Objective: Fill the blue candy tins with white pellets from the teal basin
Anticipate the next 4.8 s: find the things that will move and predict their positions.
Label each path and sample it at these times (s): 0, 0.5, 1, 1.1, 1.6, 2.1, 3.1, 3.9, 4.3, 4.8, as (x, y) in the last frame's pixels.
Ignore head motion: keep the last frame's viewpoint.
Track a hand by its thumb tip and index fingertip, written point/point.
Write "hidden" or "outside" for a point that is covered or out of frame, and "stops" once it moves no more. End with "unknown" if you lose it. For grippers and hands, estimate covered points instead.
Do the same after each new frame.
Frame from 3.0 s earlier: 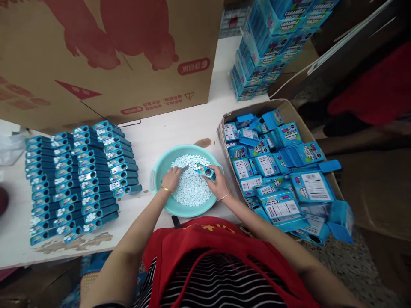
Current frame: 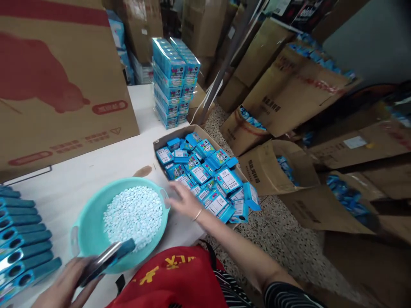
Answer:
metal scoop: hidden hidden outside (28, 302) (30, 297) (133, 221) (127, 227) (144, 229) (130, 230) (128, 219)
blue candy tin: hidden hidden (34, 306) (35, 303) outside (21, 303) stops
blue candy tin: (219, 159) (219, 159) (187, 193) (173, 209) (150, 242) (164, 207) (142, 221) (153, 204) (147, 213) (148, 215)
right hand: (169, 200)/(170, 186) (226, 159)/(231, 156) (196, 199)/(193, 181) (178, 219)/(174, 201) (146, 250)/(145, 233) (161, 213)/(167, 202) (152, 225)/(141, 218) (155, 212)/(155, 203) (157, 217)/(148, 210) (157, 219)/(146, 212)

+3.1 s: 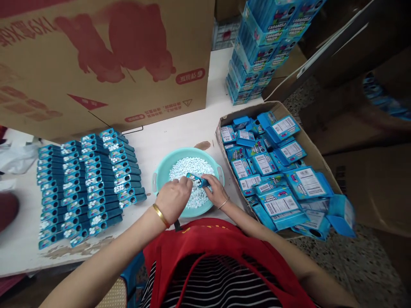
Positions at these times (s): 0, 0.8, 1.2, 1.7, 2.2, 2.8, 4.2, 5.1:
metal scoop: (191, 181) (196, 188) (191, 184) (192, 175) (196, 185) (188, 181) (197, 191) (180, 169)
blue candy tin: (197, 181) (208, 170) (202, 176) (202, 178) (206, 170) (201, 174) (206, 166) (197, 177)
left hand: (185, 188)/(190, 189) (194, 197)/(200, 191) (183, 192)/(188, 187) (180, 182)/(186, 177) (191, 192)/(198, 188) (180, 190)/(186, 183) (193, 197)/(196, 190) (181, 180)/(181, 173)
right hand: (206, 187)/(200, 178) (211, 178)/(212, 170) (211, 183)/(205, 174) (210, 184)/(204, 174) (210, 177)/(208, 168) (210, 181)/(204, 172) (209, 174)/(211, 167) (203, 185)/(201, 177)

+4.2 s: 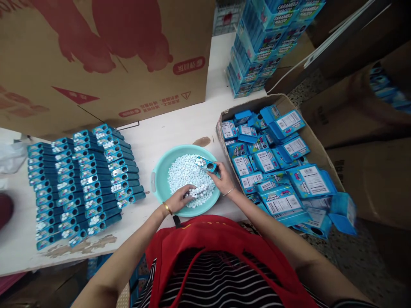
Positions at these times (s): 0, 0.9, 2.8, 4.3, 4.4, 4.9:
metal scoop: (196, 191) (180, 170) hidden (197, 186) (190, 184) (190, 186)
blue candy tin: (205, 164) (197, 177) (130, 213) stops
blue candy tin: (311, 181) (311, 181) (321, 170) (224, 186) (220, 181) (202, 183)
left hand: (193, 197)/(196, 189) (181, 182)/(180, 174) unknown
right hand: (209, 173)/(211, 165) (203, 184)/(201, 176) (293, 167)/(317, 144) (231, 192)/(231, 179) (224, 190)/(226, 175) (211, 190)/(204, 181)

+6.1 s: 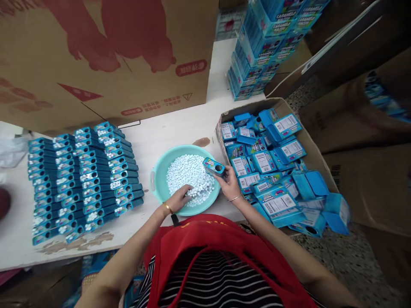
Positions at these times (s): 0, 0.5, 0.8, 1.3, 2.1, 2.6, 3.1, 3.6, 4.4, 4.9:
metal scoop: (195, 189) (190, 179) (193, 178) (193, 183) (193, 182) (183, 166) (196, 190) (188, 184) (197, 178) (139, 219)
blue candy tin: (215, 167) (201, 177) (202, 176) (208, 169) (201, 178) (205, 173) (208, 169) (204, 176) (194, 189) (148, 223)
left hand: (190, 197)/(194, 190) (181, 188)/(188, 186) (180, 184)/(187, 179) (187, 190)/(194, 187) (180, 189)/(187, 186) (175, 174)/(180, 169) (190, 199)/(198, 193) (177, 192)/(185, 186) (188, 197)/(190, 178) (146, 232)/(140, 222)
right hand: (215, 177)/(220, 168) (210, 185)/(204, 176) (210, 183)/(205, 174) (212, 178)/(213, 169) (209, 185)/(204, 176) (212, 180)/(209, 171) (211, 177)/(213, 168) (212, 183)/(208, 174) (199, 196)/(196, 186) (277, 200)/(289, 197)

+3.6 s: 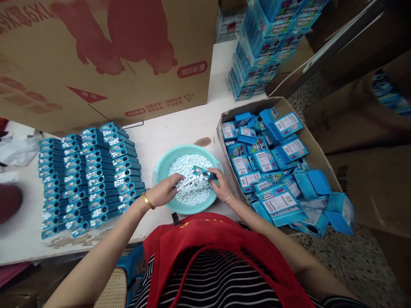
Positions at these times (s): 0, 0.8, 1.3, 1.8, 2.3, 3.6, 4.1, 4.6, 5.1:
metal scoop: (187, 181) (196, 175) (141, 215) (124, 210) (180, 189) (194, 183) (196, 182) (186, 164) (195, 193)
blue candy tin: (204, 174) (194, 186) (149, 219) (132, 213) hidden hidden hidden hidden hidden
blue candy tin: (279, 203) (279, 203) (279, 203) (271, 191) (287, 175) (224, 180) (202, 181) (213, 170) (217, 169)
left hand: (177, 189)/(185, 183) (187, 193)/(190, 175) (147, 227)/(142, 218) (128, 219)/(122, 212) (173, 199)/(175, 194) (185, 190)/(188, 185) (188, 191)/(190, 192) (180, 173)/(183, 171) (190, 199)/(196, 193)
right hand: (211, 181)/(208, 172) (198, 193)/(196, 183) (277, 199)/(289, 195) (272, 191)/(283, 181) (295, 172)/(291, 169) (226, 189)/(226, 178) (211, 189)/(205, 179) (215, 178)/(218, 170) (217, 178)/(221, 169)

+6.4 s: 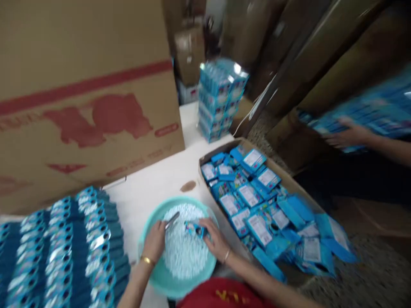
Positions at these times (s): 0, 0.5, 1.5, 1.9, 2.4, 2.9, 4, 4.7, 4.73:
metal scoop: (171, 220) (175, 224) (185, 234) (191, 227) (193, 251) (190, 237) outside (164, 272) (166, 268)
blue candy tin: (195, 229) (195, 223) (195, 232) (201, 219) (201, 220) (196, 237) outside outside outside
blue candy tin: (275, 222) (275, 222) (275, 222) (275, 222) (275, 222) (275, 222) (277, 224) (252, 236) (248, 236)
right hand: (206, 235)/(198, 223) (202, 228)/(199, 216) (205, 236)/(197, 227) (207, 226)/(205, 216) (207, 227)/(205, 217) (205, 240)/(196, 232) (263, 230)/(264, 223) (266, 253)/(263, 230) (261, 252)/(258, 229)

